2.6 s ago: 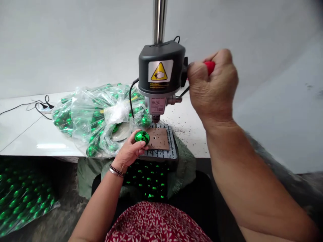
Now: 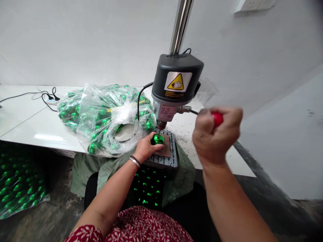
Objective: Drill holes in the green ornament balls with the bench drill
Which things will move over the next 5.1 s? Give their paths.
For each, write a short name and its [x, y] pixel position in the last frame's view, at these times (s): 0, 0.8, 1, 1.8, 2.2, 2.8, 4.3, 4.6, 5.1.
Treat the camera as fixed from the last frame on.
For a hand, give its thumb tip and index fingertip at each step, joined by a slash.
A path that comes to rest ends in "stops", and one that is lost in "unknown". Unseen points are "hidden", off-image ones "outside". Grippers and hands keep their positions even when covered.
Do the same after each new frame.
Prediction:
drill feed lever with red knob: [217, 119] [224, 88] [223, 88] stops
clear plastic bag of green balls: [107, 119] [109, 117] [110, 117] [111, 113] [111, 117] [110, 116] [106, 117] stops
left hand: [162, 146]/[158, 137] [115, 137]/[119, 138] [116, 145]/[115, 143] [107, 128]/[102, 128] [114, 143]/[112, 145] [110, 140]/[110, 135] [157, 142]/[154, 133] [159, 138]/[156, 132] [160, 142]/[158, 131]
right hand: [202, 109]/[205, 113] [208, 78]/[208, 86] [207, 79]/[210, 86] [207, 77]/[208, 87] [211, 79]/[208, 85] [212, 79]/[209, 86] [206, 80]/[214, 85] stops

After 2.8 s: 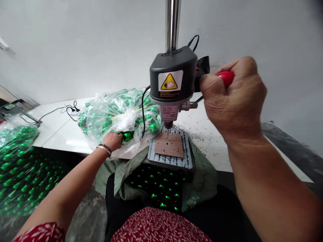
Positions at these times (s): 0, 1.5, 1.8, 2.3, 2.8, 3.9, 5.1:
drill feed lever with red knob: [225, 79] [226, 77] [225, 77] [225, 77] [227, 93] [214, 133] [228, 82]
left hand: [121, 143]/[122, 139] [168, 143]/[164, 133] [169, 138]/[166, 133] [171, 143]/[168, 132] [173, 146]/[169, 134] [173, 147]/[171, 137] [141, 135]/[142, 128]
right hand: [210, 72]/[211, 79] [204, 74]/[215, 78] [205, 74]/[217, 77] [204, 75]/[216, 77] [207, 87]/[216, 89] [200, 126]/[204, 128] [204, 79]/[215, 82]

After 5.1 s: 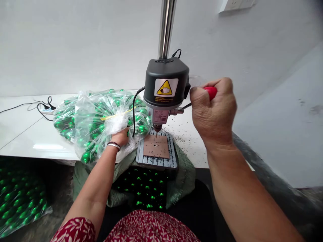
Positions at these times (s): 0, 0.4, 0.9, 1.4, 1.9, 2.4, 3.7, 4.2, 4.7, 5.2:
drill feed lever with red knob: [210, 93] [210, 93] [210, 95] [210, 95] [210, 95] [208, 117] [210, 89] [211, 89] [211, 91] [212, 94]
green ornament ball: hidden [137, 139] [144, 139] [151, 140] [156, 142] [156, 142] [153, 147] hidden hidden hidden
left hand: [129, 137]/[130, 130] [139, 142]/[138, 131] [143, 137]/[143, 133] [153, 144]/[150, 134] [157, 149]/[157, 136] [158, 149]/[157, 137] [157, 153]/[155, 142] [124, 137]/[128, 134] [140, 128]/[141, 121] [127, 135]/[127, 124]
right hand: [192, 89]/[200, 92] [193, 89]/[200, 93] [193, 89]/[201, 93] [193, 90]/[201, 94] [193, 91]/[201, 94] [195, 109]/[200, 112] [195, 84]/[201, 90] [194, 85]/[200, 89] [193, 85]/[201, 91] [193, 88]/[202, 93]

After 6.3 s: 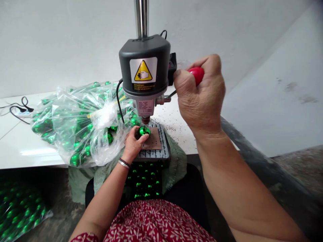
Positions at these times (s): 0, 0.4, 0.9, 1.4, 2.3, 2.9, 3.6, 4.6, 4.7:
drill feed lever with red knob: [196, 75] [196, 75] [196, 76] [196, 92] [190, 117] [196, 76] [196, 66] [195, 69] [195, 68]
left hand: [147, 135]/[141, 128] [147, 137]/[142, 128] [149, 140]/[145, 131] [150, 140]/[147, 132] [151, 141]/[147, 133] [151, 141]/[146, 133] [108, 138]/[113, 135] [133, 133]/[132, 127] [139, 134]/[135, 126]
right hand: [175, 70]/[188, 75] [176, 72]/[187, 75] [175, 73]/[188, 76] [178, 86]/[187, 88] [178, 109]/[181, 113] [179, 76]/[184, 84] [178, 62]/[183, 69] [175, 67]/[186, 71] [174, 67]/[186, 71]

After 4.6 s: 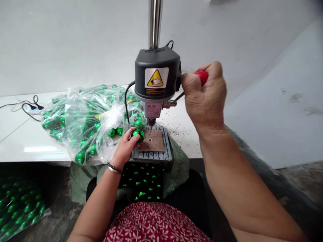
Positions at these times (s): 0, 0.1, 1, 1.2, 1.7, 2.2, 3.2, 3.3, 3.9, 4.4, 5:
drill feed lever with red knob: [201, 77] [202, 77] [202, 79] [202, 79] [199, 112] [194, 125] [203, 83] [202, 83] stops
green ornament ball: [138, 136] [141, 134] [151, 137] [151, 137] [151, 137] [152, 137] [149, 140] [148, 142] hidden hidden hidden
green ornament ball: hidden hidden hidden hidden hidden hidden hidden hidden [121, 131] [120, 133] [143, 139]
left hand: [138, 134]/[137, 128] [144, 136]/[140, 128] [153, 141]/[151, 130] [153, 141]/[151, 131] [153, 142]/[150, 131] [154, 142]/[151, 132] [152, 143]/[150, 135] [151, 145]/[149, 137] [119, 133]/[122, 129] [124, 136]/[121, 130] [147, 140]/[141, 131]
right hand: [183, 75]/[193, 79] [183, 75]/[193, 79] [184, 74]/[193, 78] [184, 76]/[193, 81] [186, 104]/[191, 109] [183, 117]/[186, 119] [185, 80]/[193, 84] [186, 80]/[193, 84] [187, 80]/[193, 83] [187, 80]/[194, 83] [183, 82]/[194, 85]

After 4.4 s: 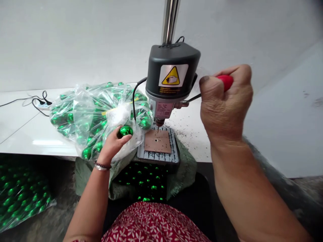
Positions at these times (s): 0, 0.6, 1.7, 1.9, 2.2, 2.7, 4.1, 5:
drill feed lever with red knob: [225, 83] [223, 85] [222, 73] [221, 67] [222, 67] [222, 101] [223, 68] [225, 70]
green ornament ball: [126, 132] [150, 139] [155, 138] [157, 138] [157, 137] [157, 137] [155, 146] hidden
left hand: [130, 135]/[127, 129] [154, 140]/[147, 131] [160, 142]/[155, 131] [160, 143]/[157, 132] [161, 142]/[159, 133] [161, 142]/[158, 132] [159, 153]/[158, 140] [130, 130]/[128, 124]
right hand: [205, 79]/[213, 82] [200, 80]/[213, 84] [204, 69]/[214, 76] [204, 63]/[215, 71] [204, 64]/[216, 72] [209, 97]/[212, 102] [207, 65]/[214, 73] [209, 67]/[213, 74]

